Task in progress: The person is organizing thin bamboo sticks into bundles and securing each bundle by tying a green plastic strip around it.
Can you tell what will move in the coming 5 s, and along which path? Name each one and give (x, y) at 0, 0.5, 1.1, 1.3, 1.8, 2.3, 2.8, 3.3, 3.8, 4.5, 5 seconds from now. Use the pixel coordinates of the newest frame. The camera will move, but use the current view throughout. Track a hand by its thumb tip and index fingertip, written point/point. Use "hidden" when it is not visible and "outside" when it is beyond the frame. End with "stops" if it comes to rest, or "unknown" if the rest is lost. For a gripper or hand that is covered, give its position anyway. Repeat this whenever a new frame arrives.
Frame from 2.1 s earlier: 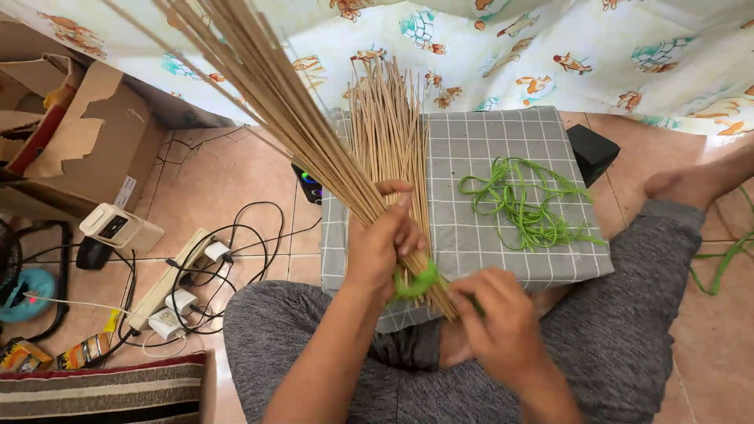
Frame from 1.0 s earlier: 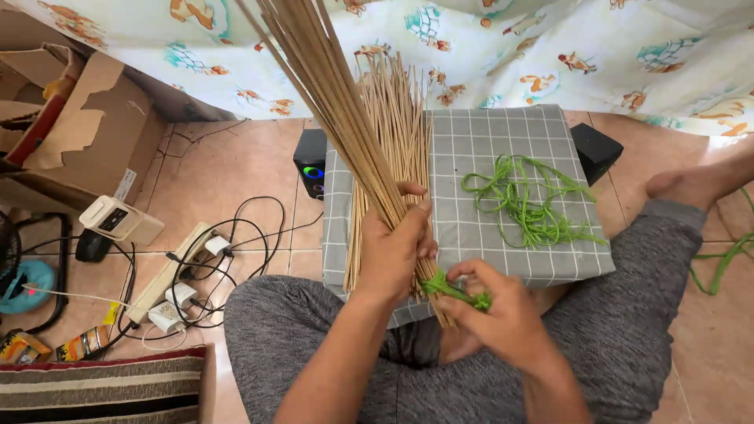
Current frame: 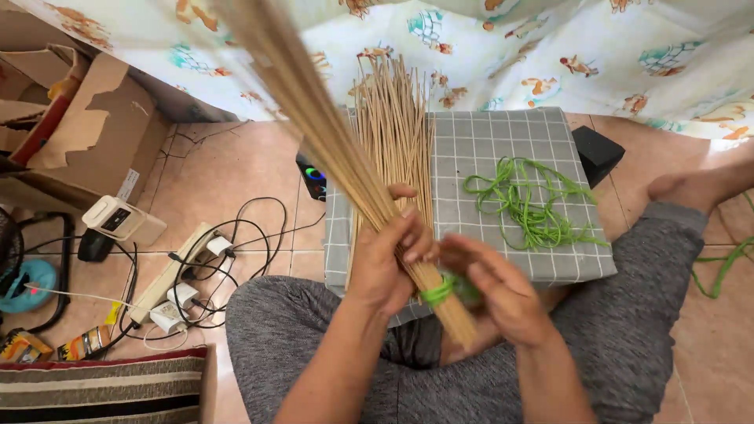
bundle of bamboo sticks: (344, 159) (210, 215) (228, 241) (205, 246) (221, 205) (221, 233) (344, 161) (457, 200) (438, 200) (444, 192) hidden
green plastic strip: (443, 290) (432, 252) (435, 248) (426, 251) (436, 279) (618, 166) (524, 186) hidden hidden hidden hidden
left hand: (411, 217)/(411, 188) (316, 204)/(300, 193) (290, 219)/(276, 215) (280, 222)/(264, 219) (370, 231)/(357, 222) (339, 230)/(318, 220) (434, 220)/(433, 210) (486, 220)/(452, 210) (400, 210)/(379, 185) (347, 198)/(338, 181) (312, 208)/(304, 210)
right hand: (470, 272)/(449, 237) (503, 290)/(494, 290) (669, 266)/(663, 276) outside (424, 314)/(432, 295) (586, 162)/(593, 163) (505, 216)/(543, 184) (455, 304)/(478, 254) (432, 263)/(469, 220) (445, 250)/(463, 219) (456, 252)/(473, 222)

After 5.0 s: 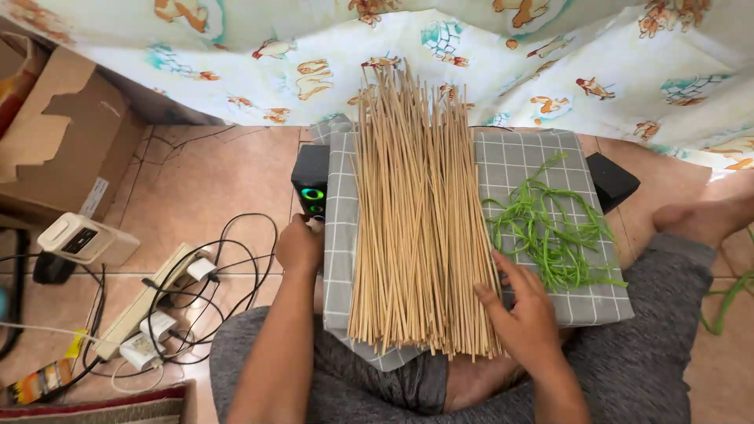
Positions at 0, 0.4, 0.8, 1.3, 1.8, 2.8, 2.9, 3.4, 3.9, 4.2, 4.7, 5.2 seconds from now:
left hand: (314, 223)/(304, 223) (320, 220)/(312, 222) (318, 220)/(312, 225) (319, 220)/(311, 222) (316, 222)/(308, 220) (319, 220)/(313, 223) (320, 220)/(313, 227) (321, 222)/(317, 232) (321, 221)/(316, 229) (321, 221)/(317, 227) (331, 226)/(323, 209) (472, 264)/(441, 230)
right hand: (479, 286)/(495, 252) (478, 290)/(492, 252) (478, 293)/(491, 253) (479, 289)/(492, 253) (478, 291)/(490, 254) (477, 292)/(488, 256) (476, 291)/(489, 255) (478, 292)/(490, 256) (478, 292)/(489, 256) (478, 290)/(490, 255) (478, 287)/(496, 248) (466, 299)/(471, 260)

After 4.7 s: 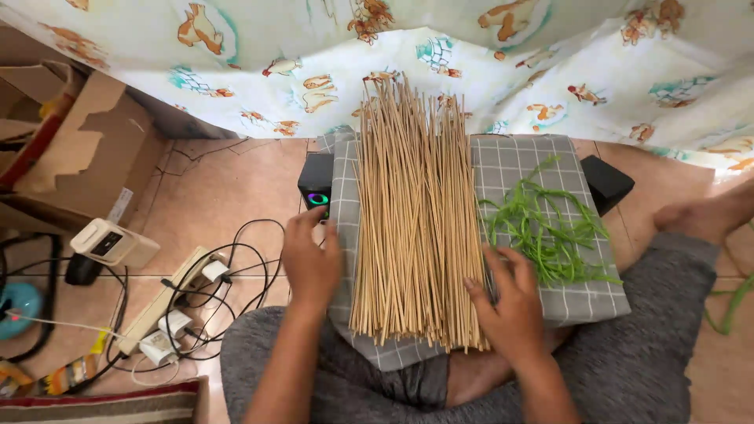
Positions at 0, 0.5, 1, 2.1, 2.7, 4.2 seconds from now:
left hand: (330, 226)/(323, 210) (460, 259)/(433, 229) (445, 251)/(434, 225) (404, 226)/(385, 208) (394, 234)/(367, 226) (356, 230)/(329, 213)
right hand: (469, 285)/(486, 247) (457, 295)/(462, 258) (458, 291)/(457, 258) (459, 288)/(468, 254) (455, 289)/(464, 254) (603, 254)/(604, 245)

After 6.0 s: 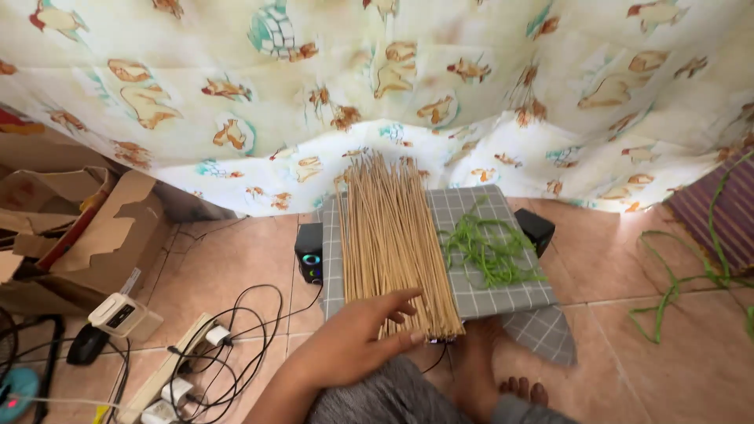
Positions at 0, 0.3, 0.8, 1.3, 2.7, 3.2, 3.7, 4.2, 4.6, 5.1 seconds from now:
smartphone: (443, 339) (443, 339) (443, 339) (443, 339) (451, 323) hidden hidden hidden hidden hidden
left hand: (414, 334)/(417, 290) (423, 338)/(426, 293) (346, 278)/(315, 269) (342, 283)/(321, 276) (344, 238)/(318, 231) (351, 240)/(320, 232) (342, 240)/(320, 233) (335, 244)/(319, 237) (341, 258)/(318, 246) (342, 261)/(313, 247)
right hand: (450, 320)/(420, 302) (413, 352)/(407, 319) (450, 376)/(428, 369) (625, 305)/(618, 294) (422, 371)/(438, 353) (424, 358)/(429, 343) (453, 365)/(452, 350) (511, 240)/(537, 240) (513, 246)/(538, 248) (513, 255)/(540, 249)

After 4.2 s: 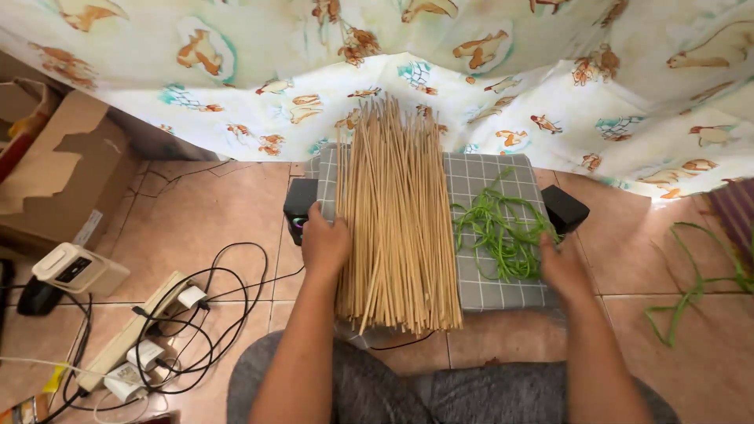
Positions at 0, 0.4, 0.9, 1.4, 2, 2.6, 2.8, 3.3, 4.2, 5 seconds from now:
small table with gray checked cloth: (438, 226) (441, 244) stops
bundle of bamboo sticks: hidden hidden hidden hidden hidden (368, 240) (359, 237) (355, 234) (321, 174) (307, 136)
left hand: (337, 218)/(317, 207) (342, 234)/(316, 216) (343, 239)/(310, 217) (354, 231)/(331, 221) (360, 233)/(339, 223) (378, 245)/(354, 244) (369, 238)/(349, 237) (370, 232)/(363, 231) (365, 208)/(362, 203) (380, 190)/(380, 173)
right hand: (544, 236)/(570, 237) (541, 241)/(565, 244) (539, 250)/(566, 245) (551, 241)/(581, 227) (425, 265)/(426, 242) (428, 266)/(426, 245) (428, 268)/(425, 245) (428, 264)/(429, 241) (403, 302)/(424, 250) (453, 266)/(458, 244)

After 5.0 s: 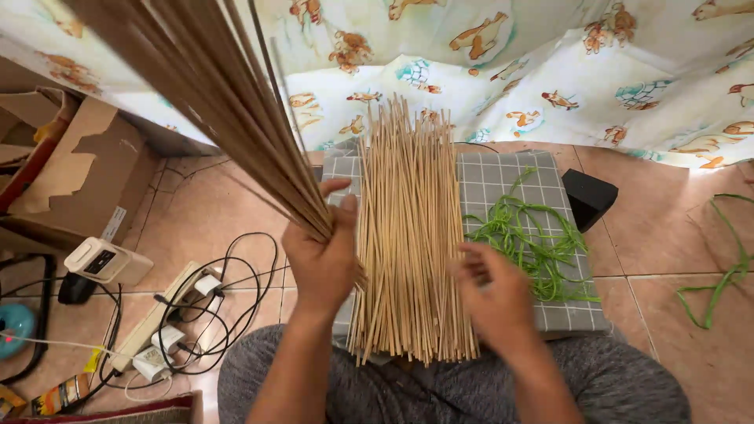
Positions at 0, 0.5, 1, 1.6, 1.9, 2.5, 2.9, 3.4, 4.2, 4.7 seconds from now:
bundle of bamboo sticks: (265, 153) (321, 165) (329, 170) (361, 171) (353, 170) (366, 175) (278, 196) (256, 193) (282, 196) (310, 167)
few thin bamboo sticks: hidden (456, 249) (478, 247) (477, 245) (494, 260) hidden hidden hidden hidden hidden
left hand: (354, 205)/(353, 186) (343, 200)/(349, 196) (353, 204)/(357, 204) (388, 224)/(390, 224) (387, 224)/(387, 226) (414, 239)/(419, 224) (361, 226)/(364, 223) (358, 221)/(356, 216) (357, 235)/(365, 219) (351, 214)/(356, 208)
right hand: (449, 273)/(456, 247) (454, 282)/(467, 251) (489, 280)/(487, 249) (481, 292)/(490, 256) (497, 293)/(501, 249) (425, 286)/(416, 245) (414, 287)/(420, 256) (407, 301)/(392, 273) (388, 317)/(396, 266) (500, 242)/(502, 237)

